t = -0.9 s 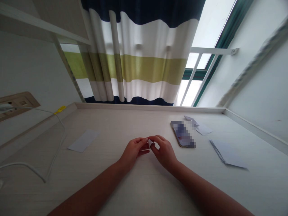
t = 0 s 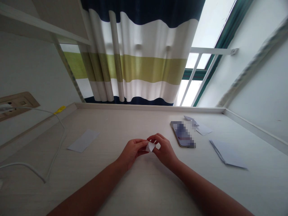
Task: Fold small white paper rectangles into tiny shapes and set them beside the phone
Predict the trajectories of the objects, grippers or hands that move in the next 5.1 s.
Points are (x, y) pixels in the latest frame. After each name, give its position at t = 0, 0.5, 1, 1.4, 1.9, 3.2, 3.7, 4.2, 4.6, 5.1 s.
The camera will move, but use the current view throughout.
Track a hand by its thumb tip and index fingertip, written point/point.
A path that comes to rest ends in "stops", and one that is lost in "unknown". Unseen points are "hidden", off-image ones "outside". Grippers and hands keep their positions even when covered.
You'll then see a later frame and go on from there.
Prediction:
small folded white paper: (150, 146) (144, 140) (147, 142) (147, 143) (148, 139) (145, 138) (145, 139) (143, 139) (144, 140) (148, 138)
left hand: (149, 142)/(151, 143) (144, 136)/(144, 135) (148, 141)/(147, 138) (148, 140)/(147, 139) (149, 143)/(147, 139) (147, 142)/(143, 135) (147, 143)/(145, 139) (146, 142)/(144, 140) (149, 143)/(145, 141) (145, 139)/(144, 138)
right hand: (151, 146)/(148, 143) (152, 139)/(150, 136) (149, 140)/(150, 140) (149, 141)/(150, 142) (151, 138)/(151, 139) (148, 144)/(151, 148) (148, 146)/(148, 149) (148, 141)/(150, 142) stops

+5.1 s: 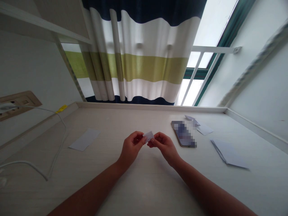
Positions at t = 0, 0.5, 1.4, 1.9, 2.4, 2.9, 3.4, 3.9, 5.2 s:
small folded white paper: (149, 137) (151, 141) (151, 140) (150, 137) (148, 138) (150, 145) (149, 147) (148, 147) (149, 141)
left hand: (146, 138)/(145, 137) (149, 141)/(149, 142) (150, 143)/(148, 136) (149, 142)/(148, 134) (147, 137)/(147, 133) (151, 141)/(150, 139) (150, 142)/(149, 142) stops

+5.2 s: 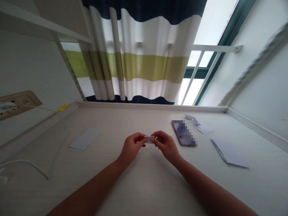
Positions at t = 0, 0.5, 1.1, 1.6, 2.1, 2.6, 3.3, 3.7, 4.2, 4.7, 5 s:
left hand: (149, 139)/(148, 139) (149, 139)/(147, 139) (153, 142)/(151, 143) (148, 138)/(145, 138) (149, 139)/(148, 136) (149, 141)/(149, 134) (147, 138)/(148, 137) (146, 138)/(147, 140) (149, 140)/(149, 141) (148, 139)/(148, 136) (149, 138)/(147, 133)

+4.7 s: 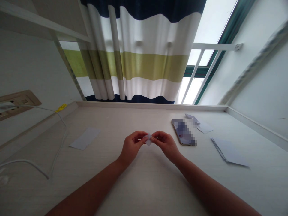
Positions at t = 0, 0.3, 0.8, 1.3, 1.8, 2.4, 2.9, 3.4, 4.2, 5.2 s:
left hand: (148, 138)/(148, 135) (149, 138)/(147, 132) (149, 139)/(148, 134) (149, 139)/(144, 135) (149, 138)/(150, 136) (147, 139)/(148, 134) (148, 139)/(148, 135) (148, 137)/(148, 136) (152, 142)/(151, 142) (148, 137)/(147, 136)

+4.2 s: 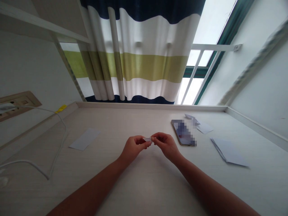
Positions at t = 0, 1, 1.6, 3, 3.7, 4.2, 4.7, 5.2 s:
left hand: (152, 143)/(150, 143) (148, 138)/(147, 137) (150, 142)/(150, 135) (150, 140)/(147, 136) (151, 143)/(149, 139) (149, 140)/(149, 142) stops
right hand: (150, 139)/(150, 140) (148, 141)/(151, 141) (150, 141)/(150, 137) (150, 140)/(149, 138) (149, 142)/(151, 138) stops

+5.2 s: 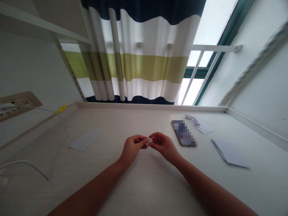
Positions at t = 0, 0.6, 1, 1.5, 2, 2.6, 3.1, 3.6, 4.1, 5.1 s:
small folded white paper: (148, 142) (148, 140) (149, 140) (149, 140) (149, 142) (148, 140) (148, 137) stops
left hand: (150, 139)/(149, 140) (151, 145)/(148, 138) (152, 144)/(152, 144) (151, 145)/(150, 147) (149, 140)/(149, 142) (147, 137)/(148, 137) (144, 134)/(144, 134) (142, 132)/(141, 133) (142, 132)/(140, 132) (144, 133)/(142, 134)
right hand: (148, 144)/(149, 139) (150, 140)/(150, 140) (151, 140)/(152, 140) (150, 140)/(150, 141) (149, 142)/(150, 142) (151, 140)/(151, 139) (152, 138)/(154, 136) (154, 136)/(156, 136) (155, 135)/(157, 135) (151, 139)/(154, 137)

